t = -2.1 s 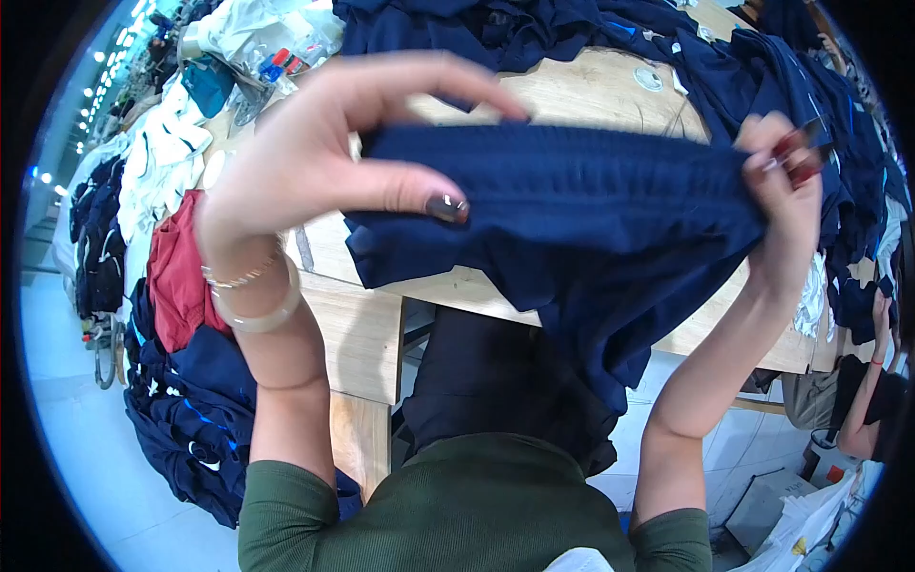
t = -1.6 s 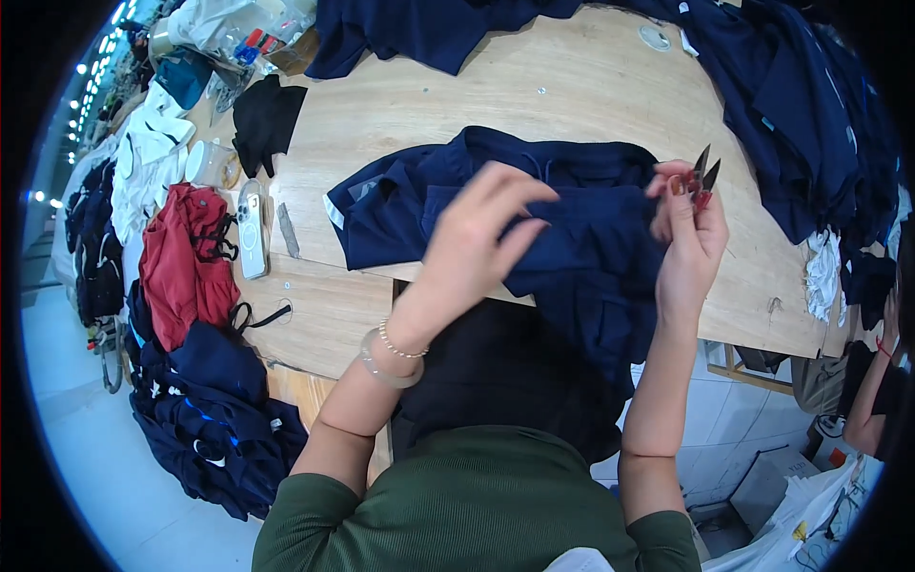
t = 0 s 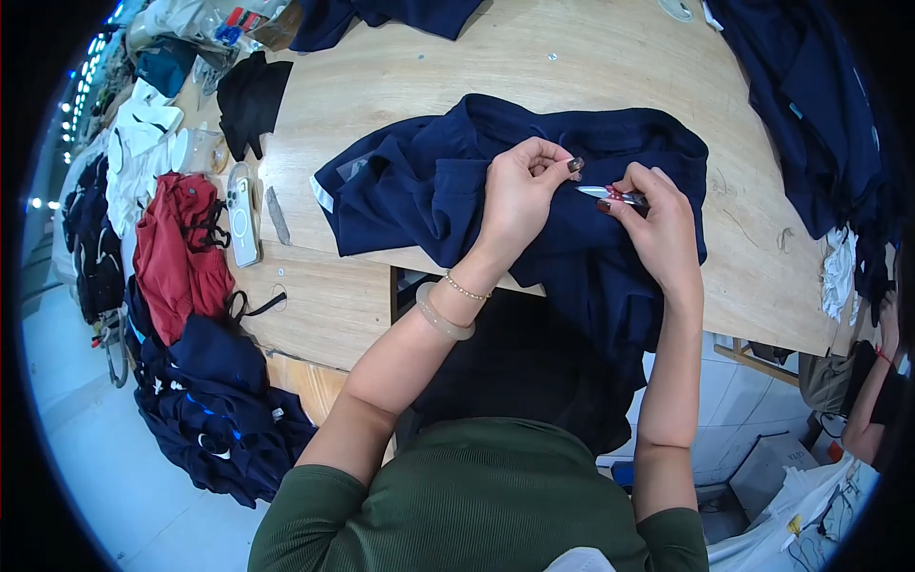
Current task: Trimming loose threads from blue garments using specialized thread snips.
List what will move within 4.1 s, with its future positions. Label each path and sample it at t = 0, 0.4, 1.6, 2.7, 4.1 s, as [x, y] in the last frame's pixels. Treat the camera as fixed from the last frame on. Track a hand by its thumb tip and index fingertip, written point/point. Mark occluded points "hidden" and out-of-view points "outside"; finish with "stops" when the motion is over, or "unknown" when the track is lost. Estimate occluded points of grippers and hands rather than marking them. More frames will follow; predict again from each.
red-handled thread snips: [612, 194] [611, 191] [624, 191] [604, 181] [648, 163]
left hand: [570, 164]/[571, 161] [572, 165]/[573, 163] [556, 156]/[556, 159] [560, 157]/[561, 157] [547, 151]/[545, 148]
right hand: [612, 203]/[628, 194] [613, 200]/[629, 191] [618, 199]/[636, 192] [611, 191]/[623, 180] [644, 168]/[648, 162]

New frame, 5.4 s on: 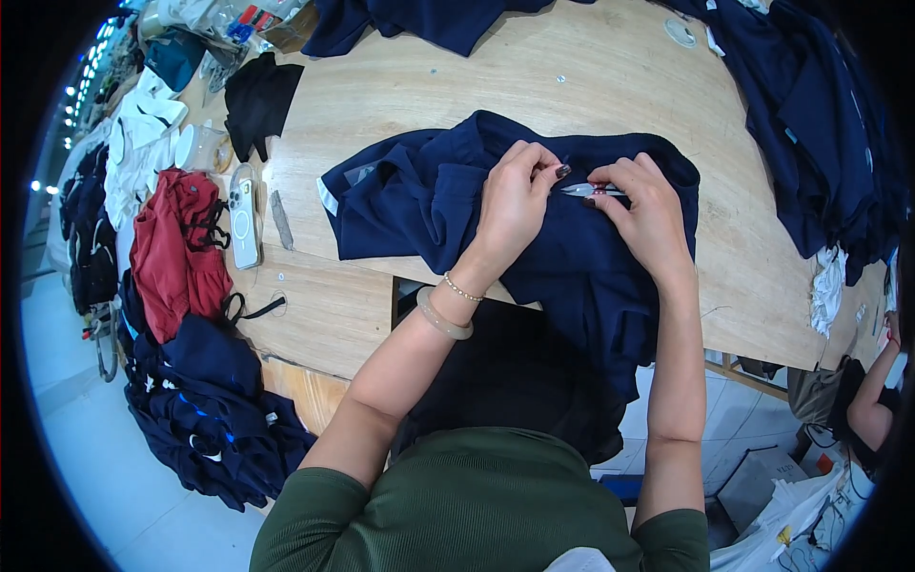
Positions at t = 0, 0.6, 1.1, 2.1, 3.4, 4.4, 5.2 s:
navy blue pants with elastic waistband: [579, 243] [578, 243] [578, 243] [591, 280] [616, 285] [595, 287] [594, 290]
red-handled thread snips: [596, 190] [597, 184] [661, 188] [738, 225] [712, 203] [638, 280] [648, 269]
left hand: [551, 167]/[549, 169] [549, 159]/[552, 166] [498, 142]/[509, 127] [487, 205]/[473, 215] [568, 261]/[567, 216] [586, 226]/[573, 236] [591, 218]/[564, 237]
right hand: [596, 197]/[598, 183] [598, 192]/[601, 179] [636, 182]/[638, 177] [688, 227]/[685, 240] [662, 195]/[652, 194] [632, 284]/[607, 306] [620, 243]/[625, 221]

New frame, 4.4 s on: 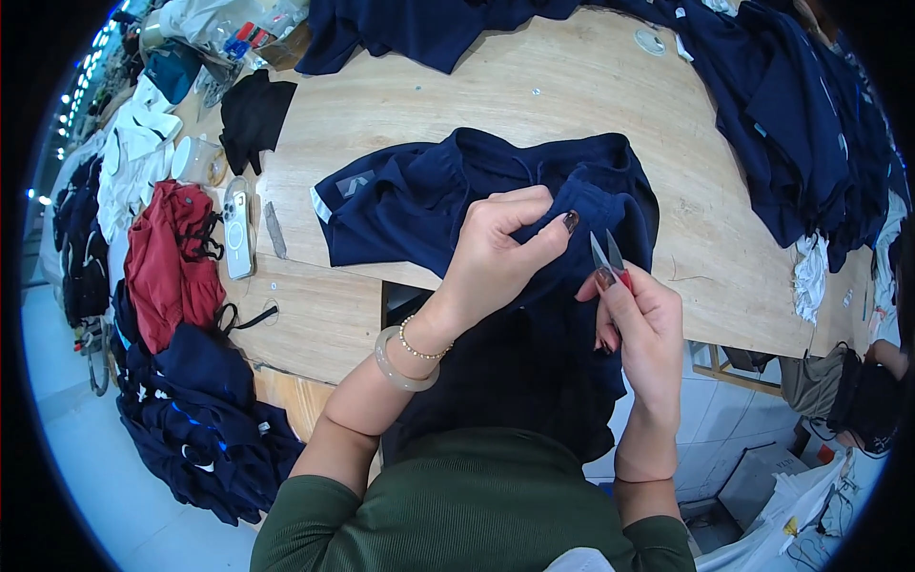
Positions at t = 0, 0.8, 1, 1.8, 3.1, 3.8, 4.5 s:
navy blue pants with elastic waistband: [572, 279] [571, 280] [571, 281] [591, 289] [597, 278] [561, 242] [539, 250]
red-handled thread snips: [612, 269] [620, 258] [627, 251] [644, 232] [655, 204] [641, 246] [669, 208]
left hand: [560, 222]/[549, 233] [564, 214]/[540, 234] [561, 202]/[568, 215] [581, 250]/[587, 232] [553, 236]/[569, 207] [426, 203]/[451, 152] [442, 163]/[459, 152]
right hand: [606, 272]/[585, 295] [593, 236]/[595, 214] [592, 217]/[597, 213] [627, 242]/[642, 223] [638, 204]/[641, 178] [652, 239]/[627, 208] [636, 191]/[630, 181]

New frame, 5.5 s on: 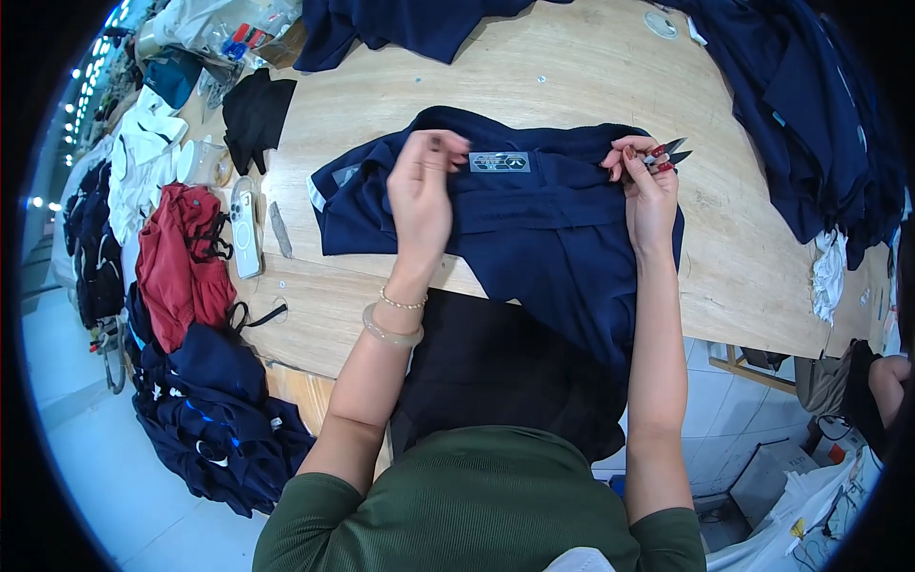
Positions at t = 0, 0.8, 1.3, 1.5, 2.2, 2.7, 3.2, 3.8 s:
red-handled thread snips: [661, 159] [662, 159] [662, 159] [658, 155] [662, 157] [661, 157] [660, 155] [596, 193]
left hand: [469, 149]/[473, 149] [524, 208]/[517, 178] [543, 220]/[534, 192] [526, 207]/[523, 198] [480, 172]/[472, 165] [538, 223]/[535, 213] [533, 211]/[534, 204] [534, 185]/[533, 184]

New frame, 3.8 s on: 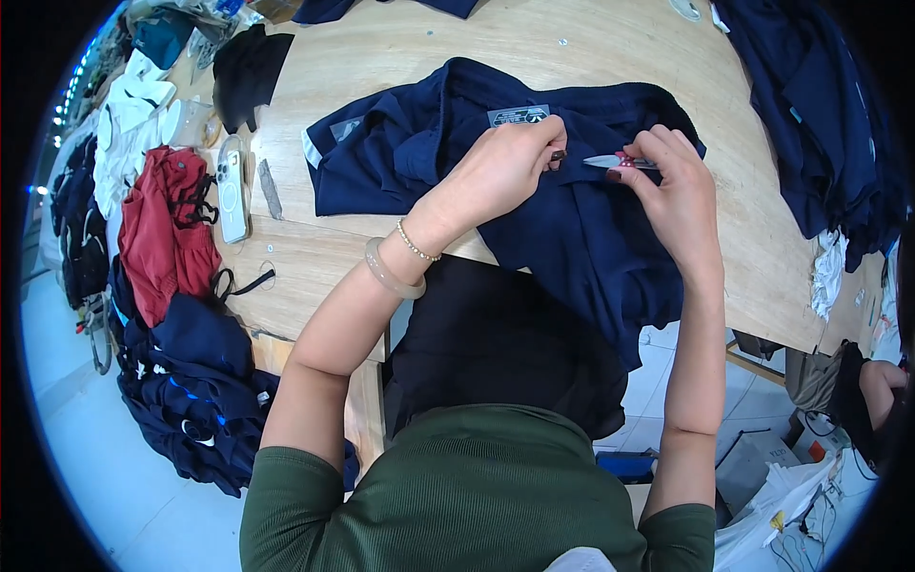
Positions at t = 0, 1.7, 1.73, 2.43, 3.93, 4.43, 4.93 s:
red-handled thread snips: [618, 162] [605, 171] [604, 170] [604, 168] [631, 167] [596, 176] [595, 170]
right hand: [623, 168]/[638, 161] [610, 178]/[619, 164] [607, 178]/[615, 163] [610, 174]/[622, 164] [623, 175]/[632, 163] [596, 182]/[606, 170] [595, 176]/[604, 164]

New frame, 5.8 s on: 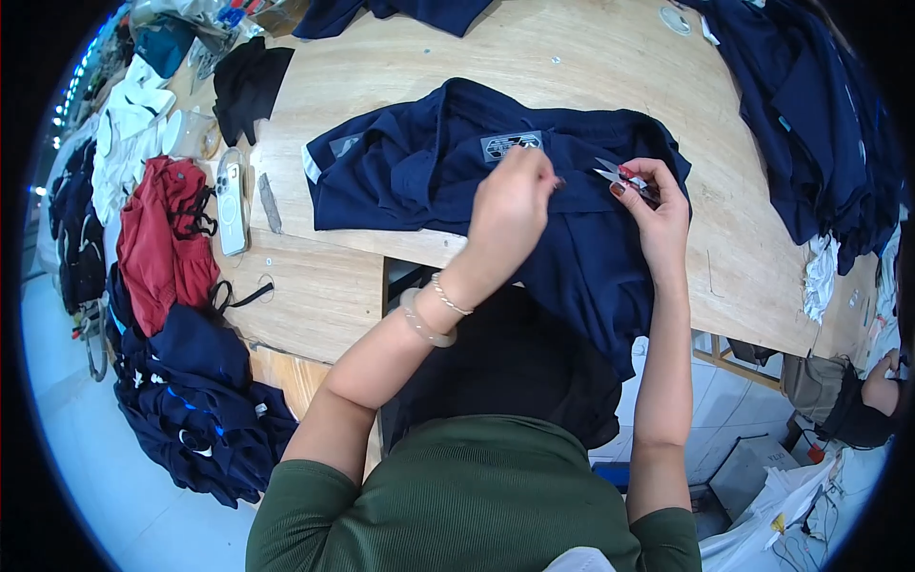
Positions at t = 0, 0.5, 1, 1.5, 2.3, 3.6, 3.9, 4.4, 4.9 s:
red-handled thread snips: [626, 176] [623, 180] [626, 179] [627, 178] [603, 170] [598, 170] [587, 166] [614, 168] [602, 177]
left hand: [547, 173]/[541, 172] [529, 154]/[532, 159] [523, 151]/[524, 153] [554, 189]/[548, 173] [543, 158]/[542, 161] [538, 153]/[540, 160] [538, 153]/[540, 160] [553, 196]/[549, 170] [537, 160]/[533, 159]
right hand: [616, 184]/[624, 171] [612, 187]/[620, 173] [612, 184]/[623, 172] [612, 183]/[623, 171] [600, 177]/[610, 167] [597, 175]/[606, 167] [588, 171]/[595, 163] [609, 175]/[617, 163] [601, 184]/[610, 170]

